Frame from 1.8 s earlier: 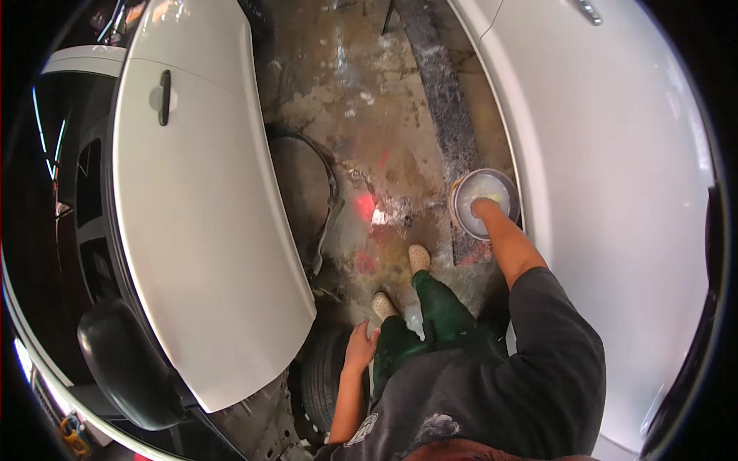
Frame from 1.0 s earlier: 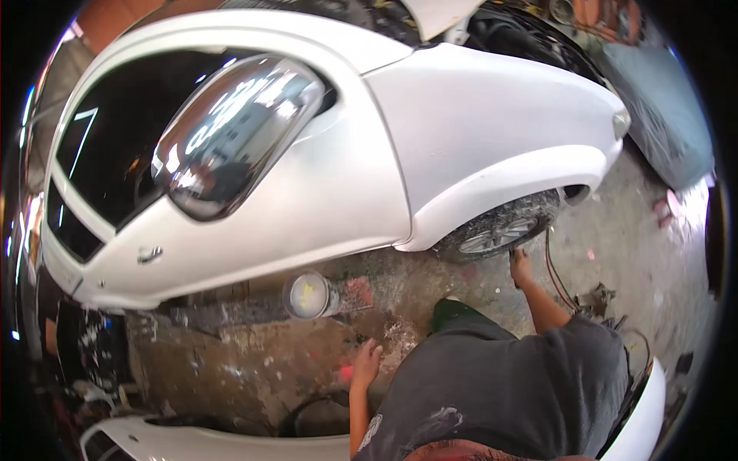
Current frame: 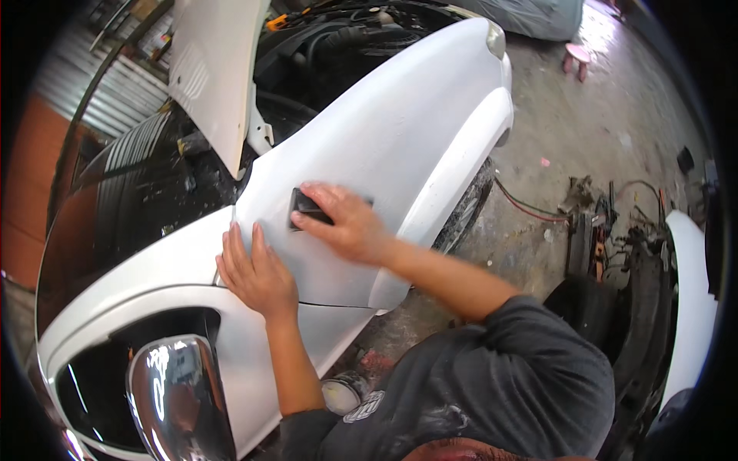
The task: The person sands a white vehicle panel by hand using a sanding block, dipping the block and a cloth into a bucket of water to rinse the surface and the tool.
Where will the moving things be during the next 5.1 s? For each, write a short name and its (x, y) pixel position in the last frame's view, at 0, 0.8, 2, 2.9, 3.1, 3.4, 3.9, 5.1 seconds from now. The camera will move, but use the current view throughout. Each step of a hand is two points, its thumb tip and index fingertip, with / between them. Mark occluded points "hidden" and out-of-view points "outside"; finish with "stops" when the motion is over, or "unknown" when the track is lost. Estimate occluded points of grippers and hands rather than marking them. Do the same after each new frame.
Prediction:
black sanding block: (317, 209) (342, 198) (416, 115) (434, 77) (372, 120) (409, 78) (361, 126) (533, 107)
left hand: (268, 245)/(261, 223) (279, 239)/(268, 224) (296, 279)/(265, 228) (290, 257)/(266, 227) (292, 259)/(259, 235) (291, 255)/(258, 232) (291, 259)/(258, 238) (450, 118)/(435, 79)
right hand: (327, 200)/(321, 178) (345, 214)/(337, 198) (401, 142)/(399, 124) (432, 100)/(424, 88) (370, 140)/(365, 123) (419, 101)/(409, 85) (384, 139)/(369, 128) (533, 112)/(533, 99)

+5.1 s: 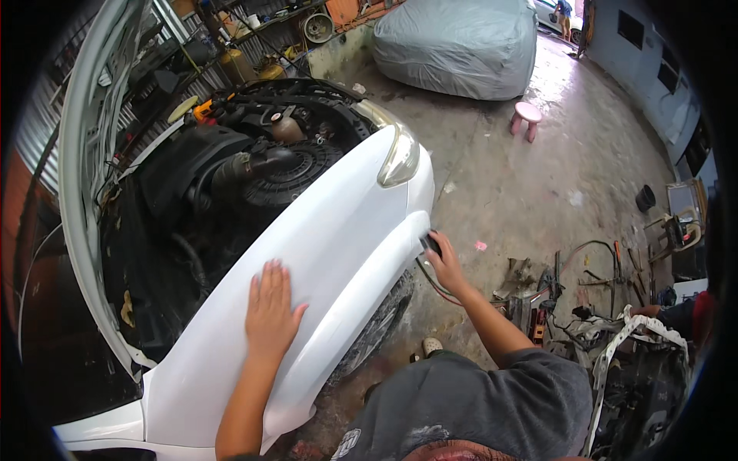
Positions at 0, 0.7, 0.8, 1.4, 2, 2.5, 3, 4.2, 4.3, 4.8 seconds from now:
black sanding block: (431, 244) (491, 248) (479, 245) (376, 261) (355, 265) (373, 265) (339, 353) outside outside hidden
left hand: (305, 307)/(284, 270) (402, 195)/(380, 164) (393, 201)/(369, 172) (214, 348)/(178, 353) (242, 377)/(232, 400) (241, 398)/(254, 409) (320, 378)/(309, 361) outside outside outside
right hand: (430, 252)/(432, 234) (489, 256)/(491, 239) (478, 251)/(480, 234) (384, 273)/(369, 253) (364, 275)/(350, 241) (379, 275)/(363, 252) (351, 365)/(320, 354) outside outside outside/(280, 459)

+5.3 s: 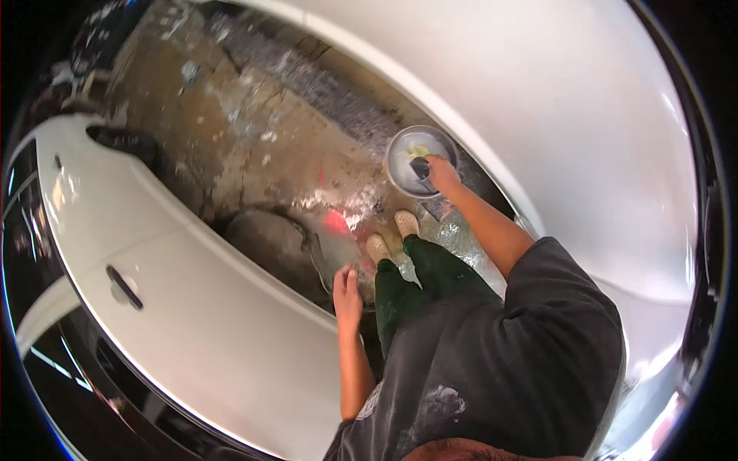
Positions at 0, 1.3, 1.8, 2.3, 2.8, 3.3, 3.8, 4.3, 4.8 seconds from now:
dark gray sandpaper sheet: (421, 168) (586, 356) (637, 335) (633, 352) (631, 357) (632, 362) (628, 373) (621, 371) (621, 370)
left hand: (352, 272)/(352, 265) (600, 319)/(598, 309) (665, 304)/(664, 297) (665, 312)/(661, 303) (668, 310)/(664, 300) (666, 312)/(664, 302) (669, 321)/(670, 309) (681, 327)/(693, 320) (678, 326)/(693, 322)
right hand: (432, 165)/(429, 160) (591, 358)/(593, 348) (637, 327)/(635, 339) (632, 343)/(628, 351) (631, 347)/(628, 351) (631, 355)/(631, 354) (630, 368)/(628, 364) (625, 372)/(620, 362) (625, 365)/(622, 360)

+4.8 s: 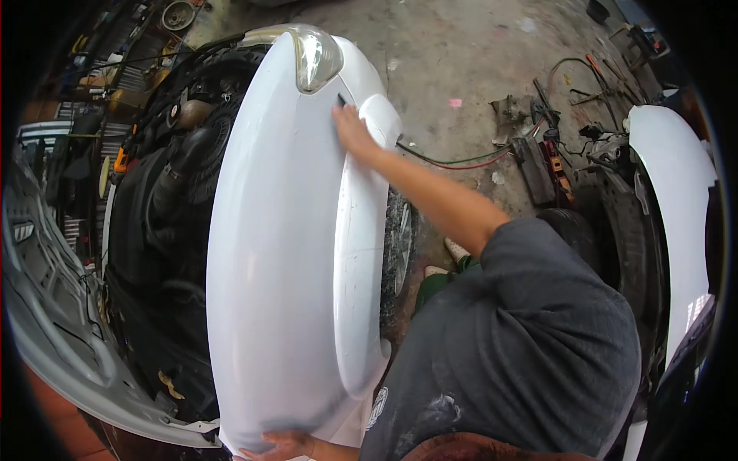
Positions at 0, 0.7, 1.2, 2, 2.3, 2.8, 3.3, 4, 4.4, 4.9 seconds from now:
dark gray sandpaper sheet: (343, 104) (327, 112) (292, 175) (308, 171) (299, 124) (312, 171) (303, 140) (293, 225) (289, 224) (307, 180)
right hand: (329, 124)/(335, 119) (319, 135)/(334, 111) (294, 200)/(294, 156) (305, 198)/(302, 155) (292, 167)/(299, 130) (310, 199)/(305, 159) (303, 174)/(305, 136) (303, 251)/(287, 203) (297, 254)/(283, 205) (304, 201)/(307, 163)

